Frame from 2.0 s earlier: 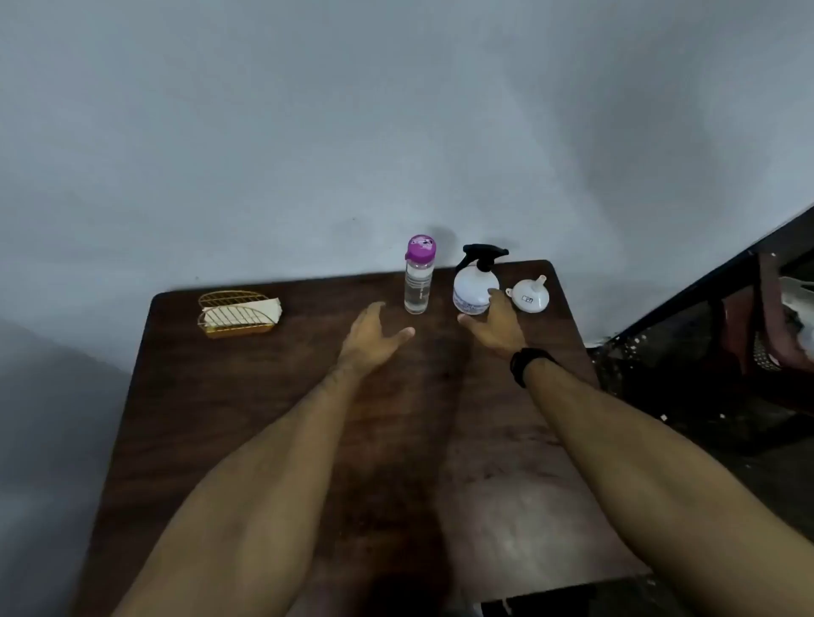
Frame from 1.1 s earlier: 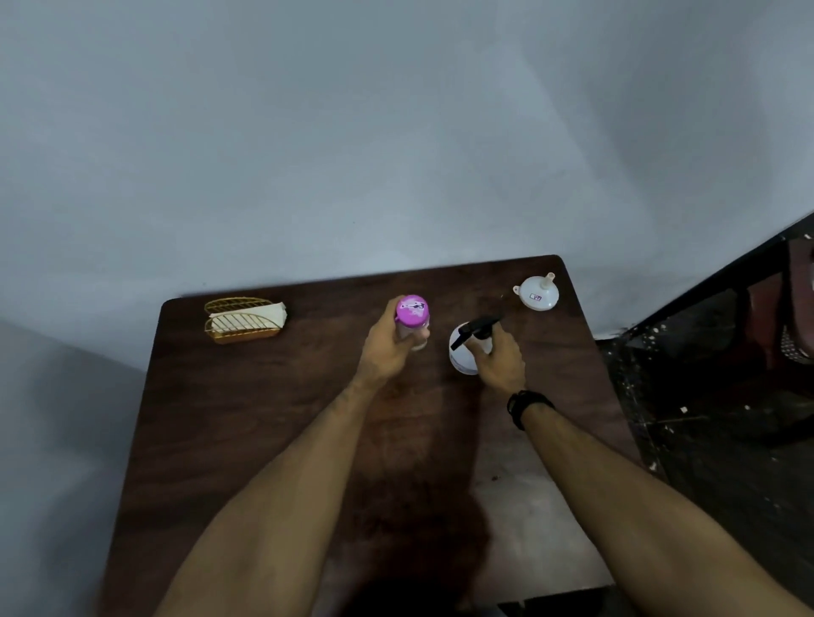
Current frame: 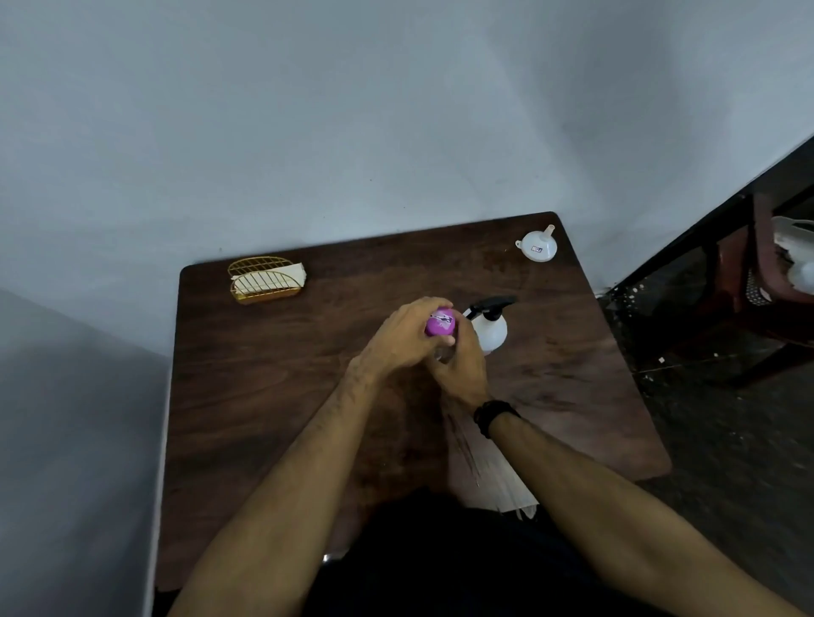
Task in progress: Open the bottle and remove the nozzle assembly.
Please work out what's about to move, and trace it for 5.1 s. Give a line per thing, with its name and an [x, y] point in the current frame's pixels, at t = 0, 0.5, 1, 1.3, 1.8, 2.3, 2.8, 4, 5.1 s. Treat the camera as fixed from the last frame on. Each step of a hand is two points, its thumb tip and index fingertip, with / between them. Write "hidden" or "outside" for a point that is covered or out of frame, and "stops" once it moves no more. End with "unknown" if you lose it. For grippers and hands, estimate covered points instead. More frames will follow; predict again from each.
clear plastic bottle: [441, 347] [438, 353] [443, 348] [440, 347] [441, 347] [443, 347] [437, 338] [433, 339] [472, 325]
purple bottle cap: [440, 323] [439, 322] [445, 324] [442, 323] [444, 324] [441, 318] [370, 362] hidden [377, 375]
white spray bottle body: [488, 332] [488, 332] [488, 332] [488, 332] [488, 332] [488, 332] [488, 332] [488, 332] [498, 349]
left hand: [451, 341]/[450, 307] [459, 339]/[430, 314] [446, 347]/[454, 290] [439, 349]/[449, 280] [444, 350]/[463, 292] [448, 336]/[432, 305] [387, 369]/[361, 354] [393, 352]/[373, 327] [512, 325]/[502, 311]
right hand: [421, 345]/[441, 316] [424, 337]/[432, 322] [422, 339]/[431, 319] [417, 343]/[431, 317] [416, 343]/[429, 317] [417, 343]/[432, 320] [414, 342]/[433, 319] [439, 334]/[453, 318] [489, 337]/[489, 323]

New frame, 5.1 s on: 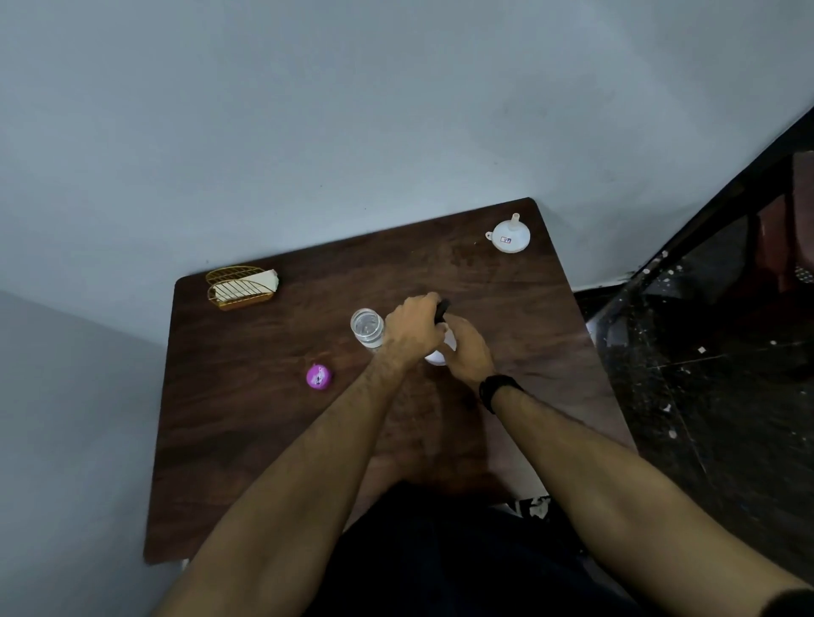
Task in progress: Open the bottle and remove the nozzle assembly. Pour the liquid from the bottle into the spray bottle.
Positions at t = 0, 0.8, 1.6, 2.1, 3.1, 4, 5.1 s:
black spray nozzle with tube: [440, 310] hidden [442, 324] [451, 304] [400, 273] [296, 387] [296, 400]
left hand: [443, 324]/[436, 310] [448, 351]/[443, 287] [437, 327]/[429, 324] [436, 327]/[470, 305] [414, 291]/[409, 280] [292, 379]/[284, 380] [320, 388]/[298, 374]

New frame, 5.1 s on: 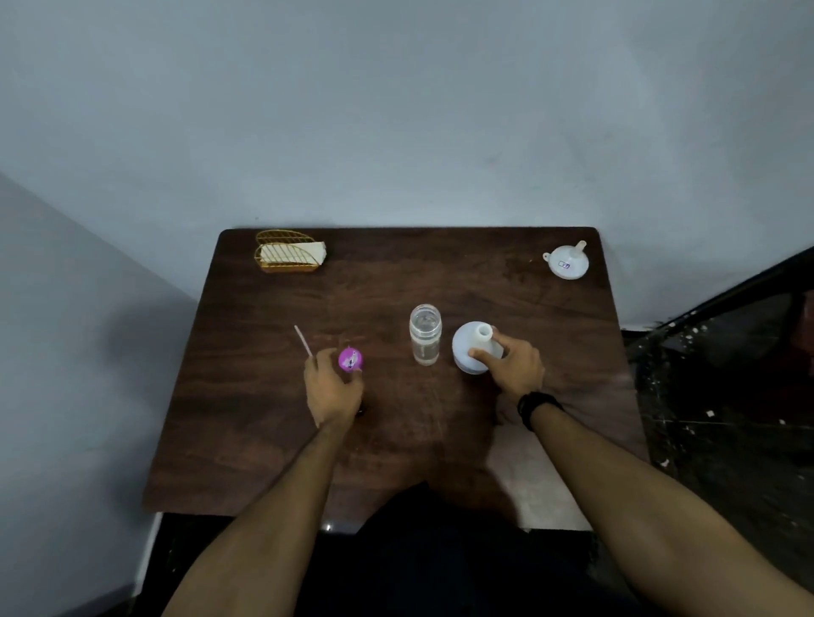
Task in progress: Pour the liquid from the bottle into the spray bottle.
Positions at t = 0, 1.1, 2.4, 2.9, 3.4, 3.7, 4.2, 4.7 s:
clear plastic bottle: [426, 335] [431, 332] [431, 335] [428, 337] [428, 338] [426, 336] [423, 343] [459, 371]
black spray nozzle with tube: [326, 379] [335, 402] stops
white plastic funnel: [568, 262] [569, 257] [543, 308] [508, 301] [494, 317] stops
left hand: [358, 373]/[339, 354] [446, 348]/[426, 333] [446, 339]/[422, 323] [441, 341]/[419, 319] [440, 342]/[419, 320] [440, 348]/[421, 322] [445, 348]/[423, 330] [479, 384]/[455, 356]
right hand: [468, 350]/[489, 331] [567, 266]/[584, 237] [553, 324]/[539, 324] [486, 319]/[503, 305] [491, 334]/[505, 323] [480, 340]/[502, 318] [502, 366]/[509, 364] [444, 377]/[462, 356]

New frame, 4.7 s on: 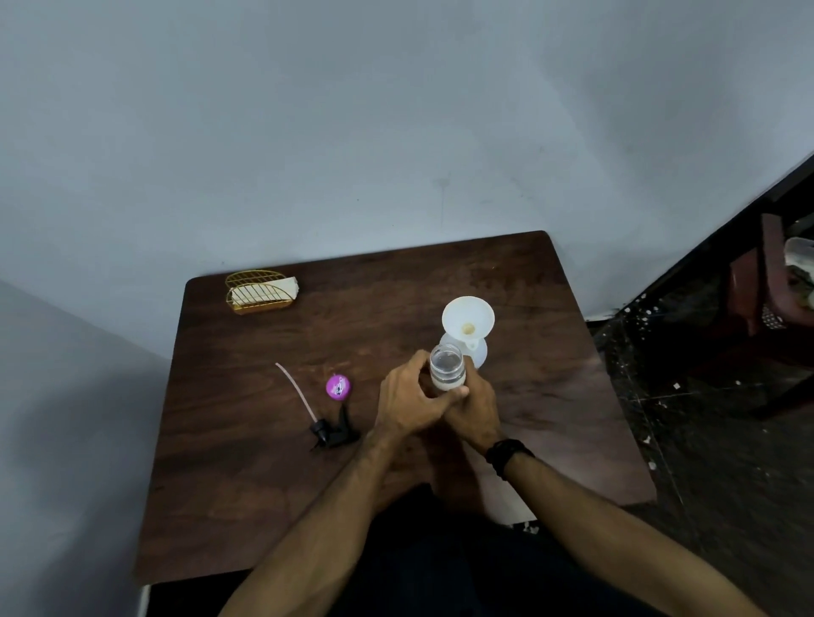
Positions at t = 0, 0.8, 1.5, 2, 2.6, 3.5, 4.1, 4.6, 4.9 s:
clear plastic bottle: [446, 374] [519, 335] [545, 329] [550, 324] [554, 319] [559, 318] stops
left hand: [467, 384]/[440, 363] [495, 349]/[449, 302] [496, 344]/[463, 304] [493, 338]/[467, 303] stops
right hand: [433, 385]/[446, 362] [505, 350]/[522, 328] [529, 346]/[527, 314] [534, 342]/[529, 309] [541, 339]/[534, 305] [546, 332]/[538, 305] [545, 332]/[538, 306] [546, 325]/[539, 303] [546, 323]/[539, 302]

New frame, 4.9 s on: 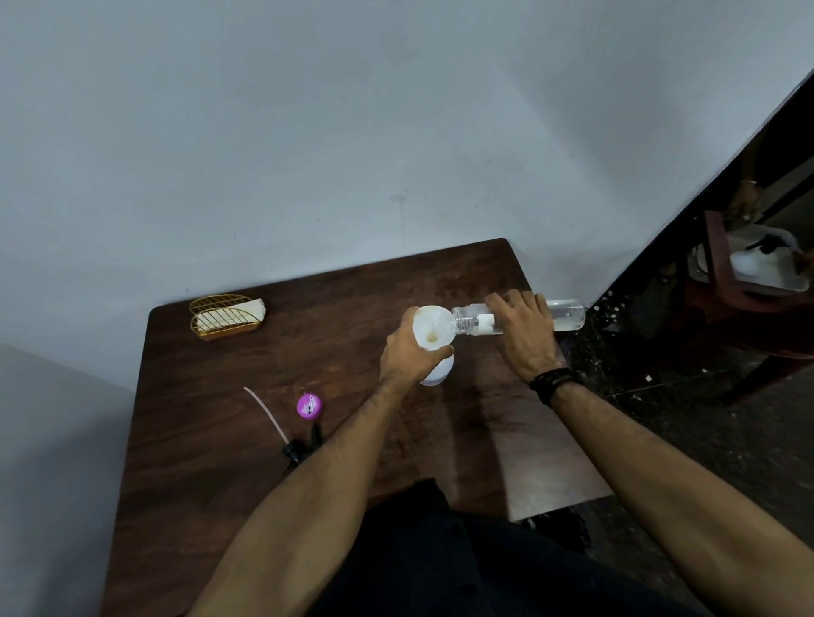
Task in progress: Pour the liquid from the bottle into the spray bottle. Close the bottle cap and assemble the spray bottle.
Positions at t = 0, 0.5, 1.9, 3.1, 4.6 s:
clear plastic bottle: [516, 318] [515, 313] [516, 309] [512, 295] [421, 407]
left hand: [452, 347]/[423, 312] [452, 347]/[421, 312] [452, 347]/[423, 312] [452, 346]/[423, 312] [371, 408]/[344, 382]
right hand: [504, 327]/[495, 307] [499, 325]/[493, 305] [498, 316]/[491, 299] [491, 308]/[484, 296] [406, 437]/[410, 396]

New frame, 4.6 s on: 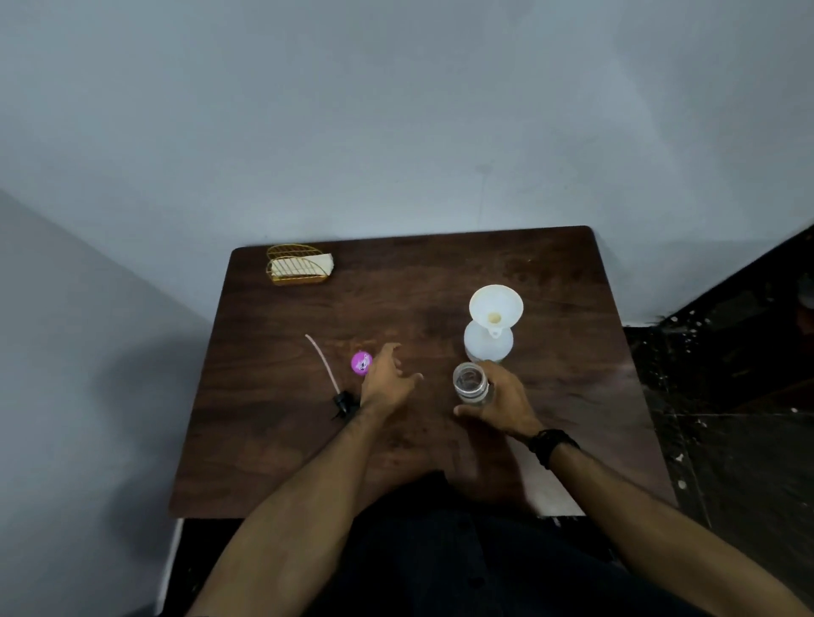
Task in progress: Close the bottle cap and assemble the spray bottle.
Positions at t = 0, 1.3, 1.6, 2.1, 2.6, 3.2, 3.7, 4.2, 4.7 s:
clear plastic bottle: [473, 385] [410, 358] [411, 357] [407, 356] [408, 364] [410, 353] stops
purple bottle cap: [361, 363] [361, 359] [376, 371] [380, 323] [398, 334] [404, 322] [402, 318] [406, 318] [411, 320]
left hand: [423, 376]/[400, 347] [371, 381]/[365, 347] [380, 385]/[380, 360] [388, 327]/[391, 308] [418, 346]/[403, 321] [421, 341]/[399, 313] [425, 325]/[394, 305] [422, 331]/[399, 316] [438, 339]/[421, 325]
right hand: [453, 412]/[463, 372] [389, 383]/[404, 348] [388, 382]/[405, 348] [387, 384]/[406, 350] [391, 379]/[402, 348] [392, 366]/[400, 337] stops

